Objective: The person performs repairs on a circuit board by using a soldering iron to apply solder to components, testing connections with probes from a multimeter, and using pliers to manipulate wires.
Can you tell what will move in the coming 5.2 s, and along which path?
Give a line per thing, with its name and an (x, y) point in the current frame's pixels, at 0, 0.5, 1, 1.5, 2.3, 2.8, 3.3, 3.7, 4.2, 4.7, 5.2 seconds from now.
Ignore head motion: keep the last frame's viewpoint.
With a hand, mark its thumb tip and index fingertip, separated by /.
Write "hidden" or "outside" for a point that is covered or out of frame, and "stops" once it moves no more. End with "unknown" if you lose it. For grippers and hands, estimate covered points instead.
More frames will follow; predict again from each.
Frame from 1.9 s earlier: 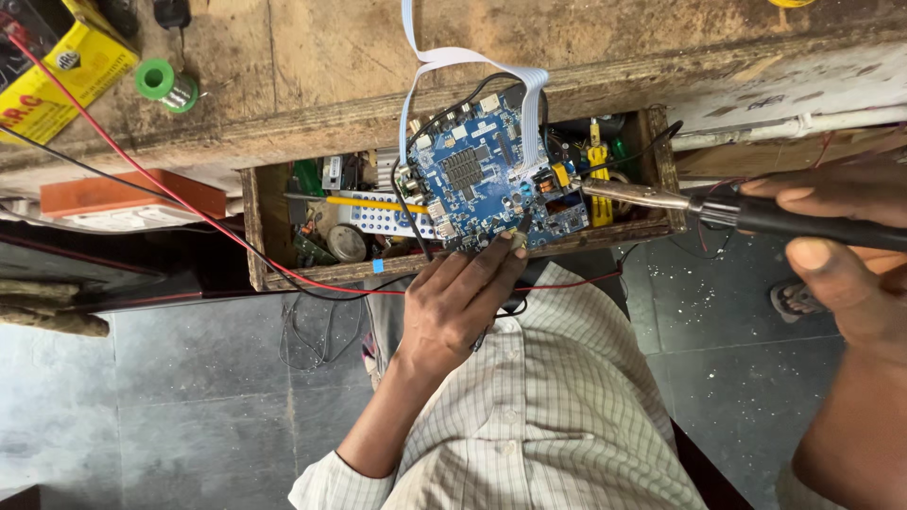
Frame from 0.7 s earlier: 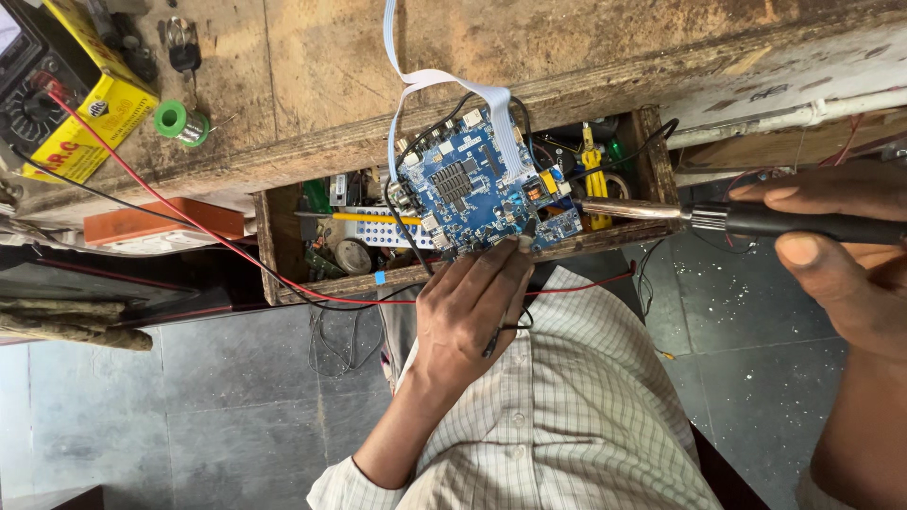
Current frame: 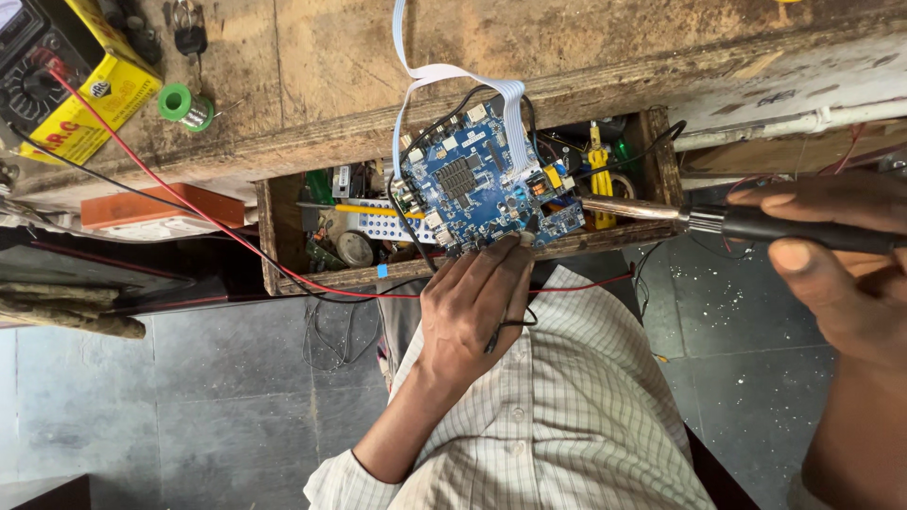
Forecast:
blue circuit board with ribbon cable: (485, 180) (483, 181) (483, 180) (482, 180) (472, 181) (495, 180) (505, 179) (507, 177) (496, 207) (483, 205) (484, 206)
black-handled soldering iron: (745, 222) (714, 241) (712, 238) (709, 238) (820, 226) (796, 239) (777, 237) (772, 240) (772, 240) (803, 221) outside
grey multimeter probe with black lead: (502, 317) (495, 312) (496, 307) (485, 301) (453, 288) (472, 275) (475, 277) (491, 288) (364, 239) (361, 227) (363, 234)
left hand: (523, 270)/(522, 247) (523, 274)/(522, 244) (516, 275)/(519, 244) (518, 270)/(510, 244) (490, 265)/(491, 239) (513, 256)/(511, 231) (518, 264)/(521, 233) (523, 272)/(528, 241) (394, 195)/(391, 174) stops
right hand: (776, 249)/(774, 203) (740, 263)/(753, 222) (746, 261)/(754, 223) (741, 258)/(753, 226) outside/(906, 238) (880, 261)/(869, 236) (848, 252)/(837, 234) (846, 250)/(839, 236) (840, 211)/(826, 210) (857, 208)/(835, 209) outside

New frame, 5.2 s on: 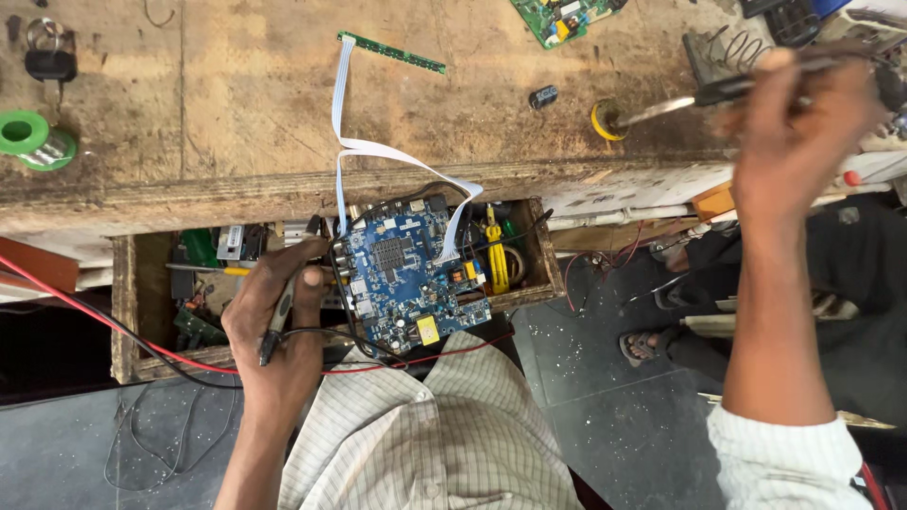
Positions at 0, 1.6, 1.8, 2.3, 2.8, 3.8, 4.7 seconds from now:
blue circuit board with ribbon cable: (411, 271) (393, 283) (397, 285) (296, 223) (414, 262) (444, 271) (445, 215)
black-handled soldering iron: (737, 89) hidden (653, 344) (658, 344) (604, 314) (611, 308) (616, 301)
grey multimeter probe with black lead: (283, 303) (312, 323) (325, 330) (237, 327) (345, 382) (422, 218) (374, 241)
left hand: (316, 265)/(314, 244) (356, 296)/(326, 265) (361, 294)/(331, 269) (289, 272)/(223, 279) (375, 345)/(346, 336) (395, 253)/(425, 228) (385, 240)/(397, 227)

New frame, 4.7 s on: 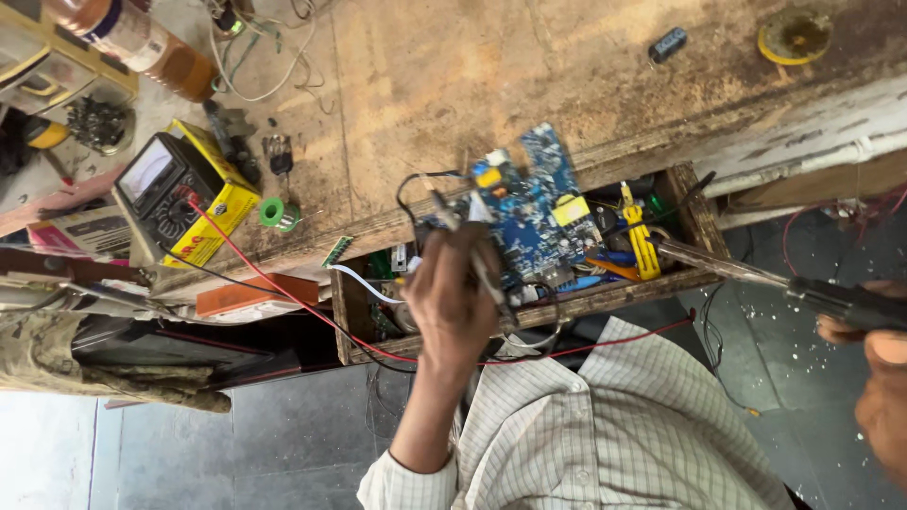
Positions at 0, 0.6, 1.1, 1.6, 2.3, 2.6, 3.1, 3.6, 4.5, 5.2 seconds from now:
blue circuit board with ribbon cable: (533, 215) (563, 265) (571, 266) (560, 275) stops
black-handled soldering iron: (808, 290) (773, 299) (716, 314) (680, 325) (668, 320) (661, 326) (646, 331) (633, 338) (627, 340) (693, 314)
grey multimeter probe with black lead: (468, 248) (512, 293) (511, 282) (499, 297) (506, 296) (508, 302) (507, 304) (507, 304) (506, 305) (500, 301)
left hand: (479, 246)/(486, 233) (524, 284)/(526, 260) (521, 270)/(521, 250) (512, 282)/(508, 269) (520, 283)/(515, 272) (518, 283)/(513, 273) (518, 284)/(513, 279) (516, 287)/(513, 279) (513, 281)/(510, 274) (524, 276)/(504, 271)
right hand: (831, 327)/(824, 318) (791, 330)/(808, 309) (736, 343)/(773, 306) (694, 351)/(723, 314) (674, 349)/(696, 313) (665, 358)/(689, 318) (654, 383)/(670, 332) (647, 395)/(632, 373) (636, 398)/(633, 371) (707, 377)/(718, 359)

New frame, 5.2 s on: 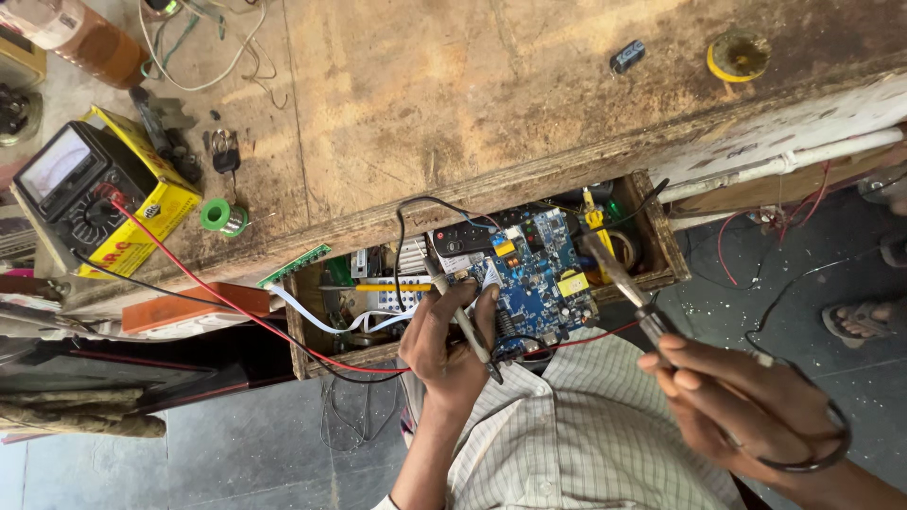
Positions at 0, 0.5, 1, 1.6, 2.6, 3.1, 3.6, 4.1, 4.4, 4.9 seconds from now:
blue circuit board with ribbon cable: (527, 285) (514, 239) (501, 271) (499, 268) (498, 275) (498, 275) (498, 275) (483, 270) (477, 270) (470, 279)
black-handled soldering iron: (655, 323) (707, 311) (715, 303) (712, 298) (711, 297) (734, 286) (679, 238) outside outside (884, 122)
grey multimeter probe with black lead: (462, 316) (445, 260) (416, 255) (437, 252) (539, 241) (499, 147) (404, 340) (400, 335) (403, 336) (399, 313)
left hand: (487, 289)/(466, 285) (477, 241)/(456, 229) (454, 230)/(438, 212) (465, 232)/(453, 213) (519, 239)/(553, 191) (504, 142)/(511, 119) (412, 327)/(397, 284) (417, 329)/(393, 280) (421, 319)/(399, 275) (438, 295)/(386, 275)
right hand: (669, 385)/(681, 370) (718, 373)/(740, 359) (722, 359)/(743, 345) (720, 354)/(735, 333) (719, 353)/(738, 334) (742, 346)/(761, 321) (676, 290)/(662, 286) outside outside outside

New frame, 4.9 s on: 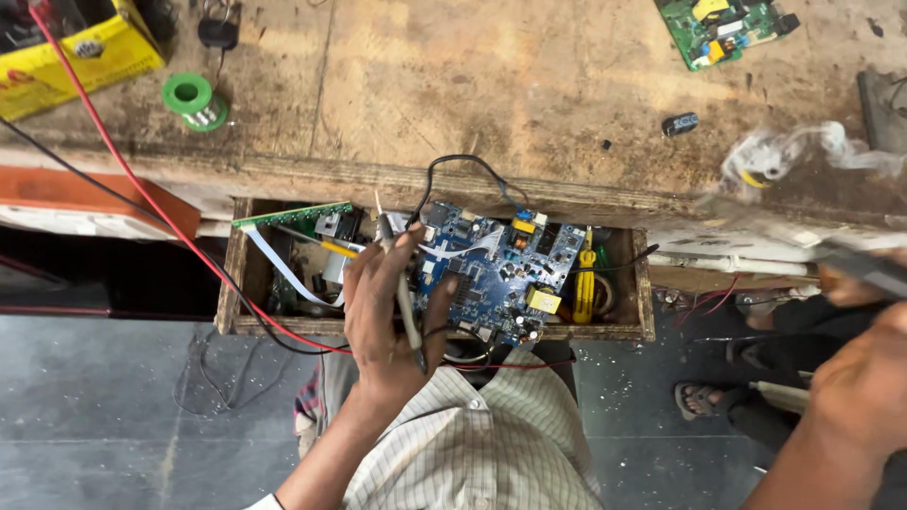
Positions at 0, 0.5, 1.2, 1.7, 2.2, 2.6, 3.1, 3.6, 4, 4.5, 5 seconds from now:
black-handled soldering iron: (843, 256) (678, 313) (666, 313) (666, 314) (665, 313) (660, 317) (658, 316) (660, 313) (663, 313) (667, 310) (669, 309)
left hand: (445, 280)/(407, 240) (448, 283)/(389, 230) (454, 286)/(384, 230) (454, 286)/(387, 230) stops
right hand: (885, 299)/(865, 282) (689, 326)/(726, 306) (680, 327)/(712, 303) (682, 325)/(714, 300) (680, 328)/(708, 304) (679, 330)/(704, 309) (677, 332)/(712, 313) (678, 331)/(721, 312) (679, 327)/(724, 313) (682, 329)/(725, 304) (682, 328)/(720, 306)

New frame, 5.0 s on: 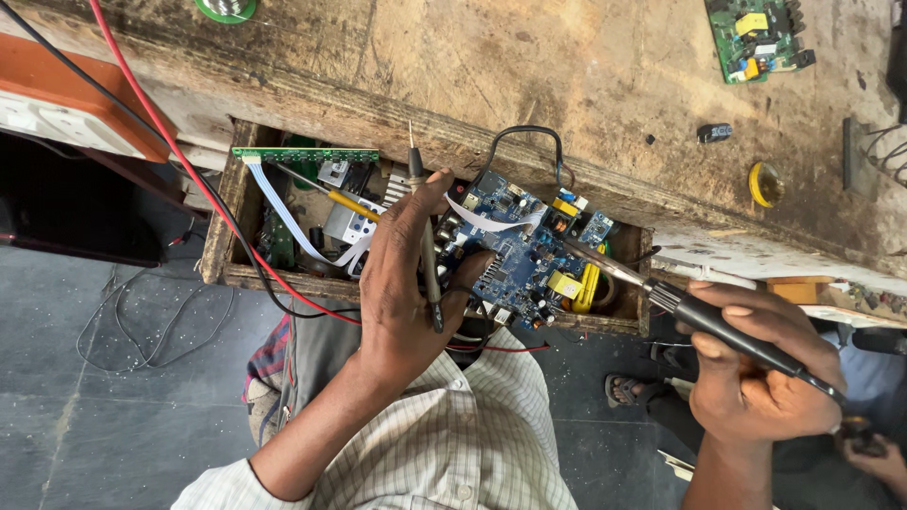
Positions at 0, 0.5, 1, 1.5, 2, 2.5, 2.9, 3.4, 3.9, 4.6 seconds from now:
blue circuit board with ribbon cable: (519, 252) (517, 250) (517, 248) (519, 247) (520, 246) (518, 245) (518, 245) (520, 247) (524, 249) (508, 231)
black-handled soldering iron: (689, 307) (684, 313) (700, 307) (698, 308) (701, 310) (695, 311) (694, 311) (699, 311) (777, 304) (874, 323)
grey multimeter probe with black lead: (427, 241) (425, 240) (425, 238) (425, 238) (426, 236) (427, 236) (426, 236) (427, 237) (428, 229) (378, 249)
left hand: (487, 257)/(438, 183) (485, 255)/(438, 183) (481, 255)/(438, 184) (483, 254)/(438, 185) (481, 253)/(438, 183) (482, 252)/(437, 181) (482, 253)/(439, 181) (483, 254)/(441, 182) (484, 250)/(440, 171) (429, 234)/(370, 162)
right hand: (700, 327)/(739, 311) (699, 324)/(733, 317) (712, 322)/(747, 307) (711, 325)/(745, 309) (712, 323)/(751, 319) (707, 322)/(739, 312) (704, 320)/(737, 313) (712, 320)/(744, 317) (766, 332)/(783, 336) (862, 348)/(897, 352)

